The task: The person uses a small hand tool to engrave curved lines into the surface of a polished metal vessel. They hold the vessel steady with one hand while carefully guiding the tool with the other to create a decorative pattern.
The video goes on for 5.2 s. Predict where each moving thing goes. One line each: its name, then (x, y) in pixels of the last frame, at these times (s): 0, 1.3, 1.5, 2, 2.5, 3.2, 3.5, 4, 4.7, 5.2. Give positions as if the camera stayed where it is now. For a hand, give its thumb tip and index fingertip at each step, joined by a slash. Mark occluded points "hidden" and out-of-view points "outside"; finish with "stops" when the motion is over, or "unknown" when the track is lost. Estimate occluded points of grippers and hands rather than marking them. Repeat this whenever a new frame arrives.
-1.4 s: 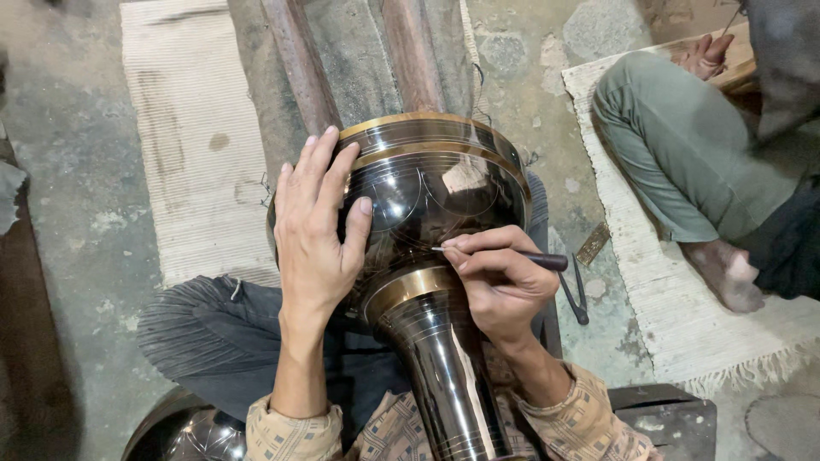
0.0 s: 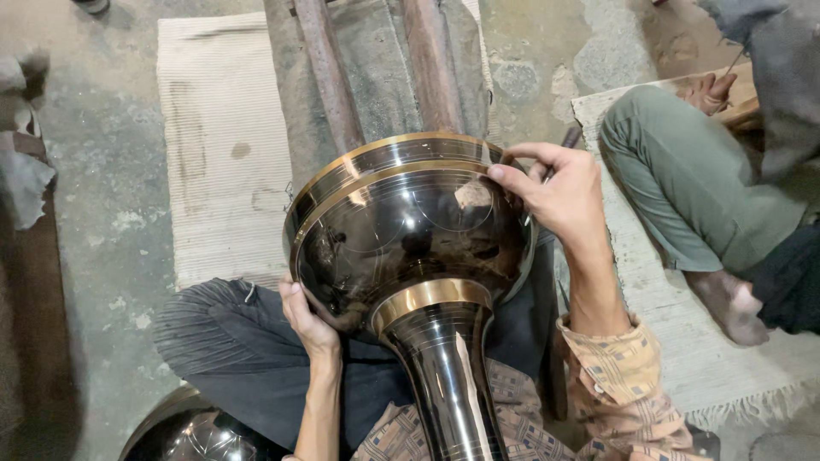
dark-handled engraving tool: (559, 154) (494, 186) (494, 188) (496, 192) (500, 200) (501, 219) (503, 227) (502, 240) (506, 245) (489, 214)
left hand: (292, 286)/(302, 264) (368, 197)/(352, 158) (368, 197)/(352, 158) (368, 196)/(353, 156) (369, 195)/(353, 155) (367, 193)/(351, 155) stops
right hand: (496, 168)/(509, 148) (432, 203)/(441, 206) (432, 202)/(443, 207) (434, 208)/(445, 215) (437, 216)/(446, 225) (442, 231)/(451, 243) (443, 239)/(452, 253) (447, 248)/(454, 261) (456, 253)/(468, 266) (440, 237)/(445, 240)

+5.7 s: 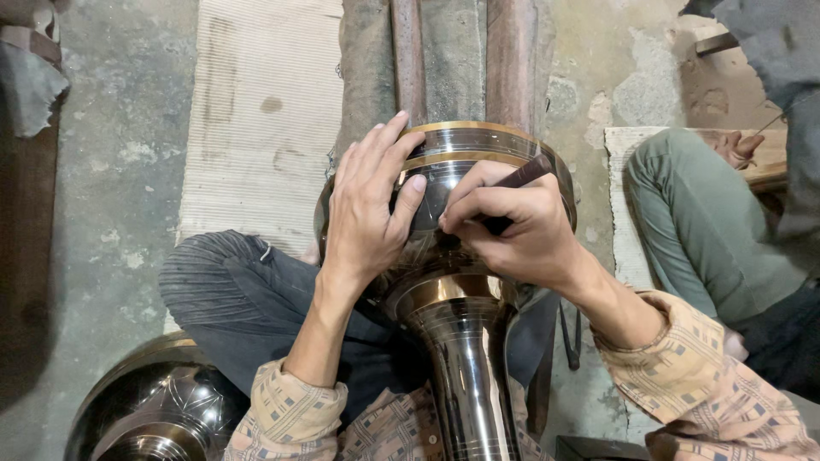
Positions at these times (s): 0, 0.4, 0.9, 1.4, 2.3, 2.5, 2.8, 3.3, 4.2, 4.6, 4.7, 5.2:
dark-handled engraving tool: (502, 190) (505, 191) (500, 188) (503, 193) (510, 206) (511, 208) (518, 216) (524, 220) (582, 253) stops
right hand: (452, 222)/(450, 221) (460, 222)/(455, 227) (464, 226)/(459, 233) (469, 231)/(466, 240) (480, 251)/(477, 251) (476, 251)/(476, 251) (489, 261)/(486, 260) (495, 263)/(494, 265) (528, 235)/(539, 253) stops

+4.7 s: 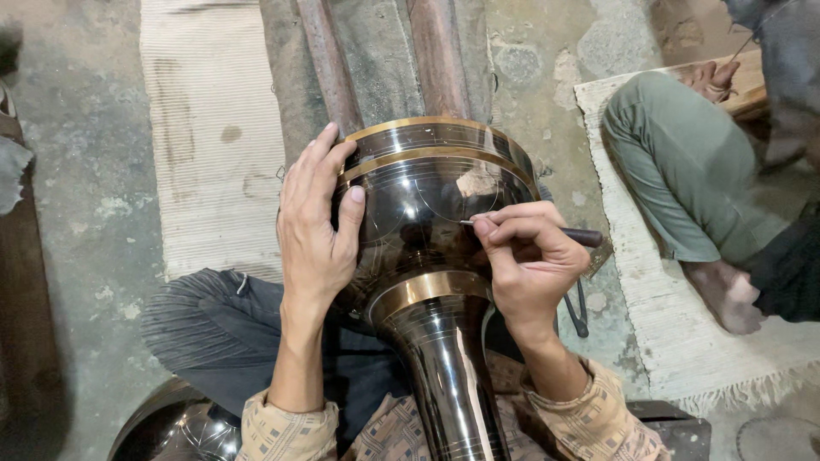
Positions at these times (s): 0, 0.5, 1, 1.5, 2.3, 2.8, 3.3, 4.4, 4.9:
dark-handled engraving tool: (538, 232) (538, 233) (535, 238) (533, 246) (524, 255) (521, 257) (516, 261) (505, 264) (445, 182)
right hand: (479, 221)/(491, 236) (482, 220)/(492, 237) (481, 223)/(492, 242) (477, 228)/(487, 247) (468, 237)/(476, 257) (462, 244)/(471, 261) (458, 248)/(466, 265) (446, 257)/(453, 268) (402, 221)/(406, 228)

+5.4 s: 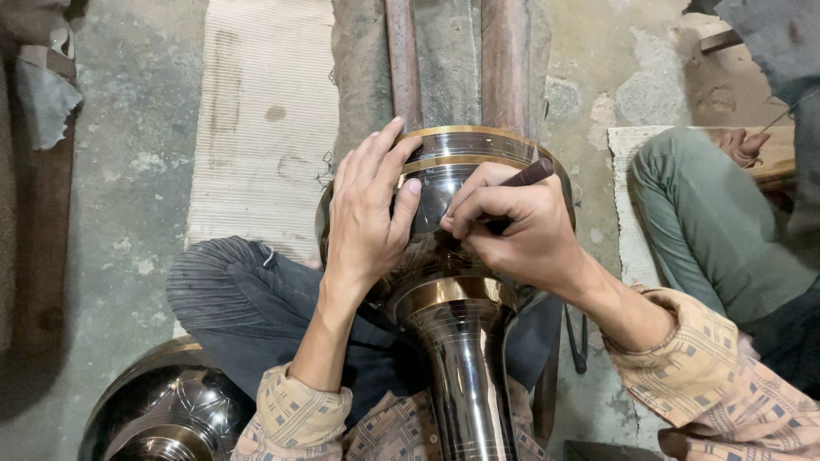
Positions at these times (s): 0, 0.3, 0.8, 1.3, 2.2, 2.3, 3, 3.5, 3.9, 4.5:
dark-handled engraving tool: (505, 191) (504, 189) (503, 189) (506, 194) (518, 206) (522, 208) (525, 213) (529, 219) (569, 264) (568, 267)
right hand: (461, 221)/(458, 227) (462, 225)/(460, 231) (469, 230)/(465, 236) (473, 234)/(470, 240) (489, 247)/(486, 251) (489, 248)/(485, 252) (490, 253)/(489, 257) (498, 256)/(496, 260) (514, 246)/(522, 262) (515, 241)/(524, 258)

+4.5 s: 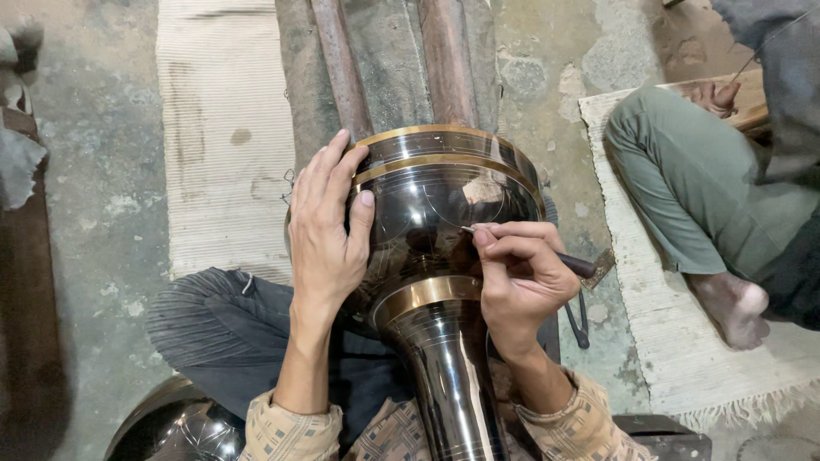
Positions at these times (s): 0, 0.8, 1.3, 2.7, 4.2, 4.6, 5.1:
black metal vessel with brass bands: (420, 251) (419, 252) (418, 251) (414, 250) (421, 267) (425, 267) (423, 276)
dark-handled engraving tool: (533, 251) (529, 258) (526, 261) (517, 267) (607, 231) (581, 203) (565, 172)
left hand: (369, 189)/(360, 148) (367, 189)/(360, 147) (368, 190)/(361, 147) (367, 189)/(360, 145) (370, 299)/(341, 247) (408, 408)/(427, 345) (476, 447)/(479, 446)
right hand: (478, 232)/(488, 249) (472, 242)/(480, 257) (469, 246)/(476, 263) (459, 254)/(467, 270) (569, 212)/(571, 204) (538, 196)/(536, 184) (512, 173)/(513, 173)

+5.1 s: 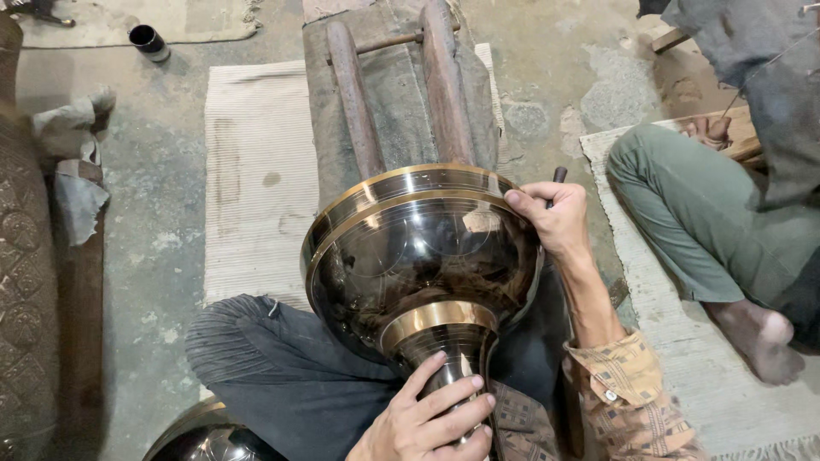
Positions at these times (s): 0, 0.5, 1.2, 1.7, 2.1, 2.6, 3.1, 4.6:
black metal vessel with brass bands: (430, 282) (406, 285) (409, 275) (417, 286) (417, 289) (422, 279) (418, 279) (414, 278)
dark-handled engraving tool: (553, 192) (522, 169) (534, 184) (550, 206) (634, 293) (579, 372) hidden hidden
metal divider compass: (580, 334) (580, 334) (580, 334) (580, 334) (580, 334) (580, 334) (599, 344) (378, 163)
left hand: (479, 435)/(481, 432) (474, 432)/(474, 426) (455, 399)/(456, 400) (459, 417)/(464, 413) (415, 424)/(454, 389) (400, 299)/(376, 247) (413, 294)/(381, 234) (449, 284)/(459, 237)
right hand: (507, 194)/(509, 196) (471, 178)/(480, 176) (495, 168)/(502, 177) (515, 190)/(517, 194) (605, 294)/(607, 273) (571, 378)/(581, 344) (604, 359)/(617, 342) (502, 258)/(473, 206)

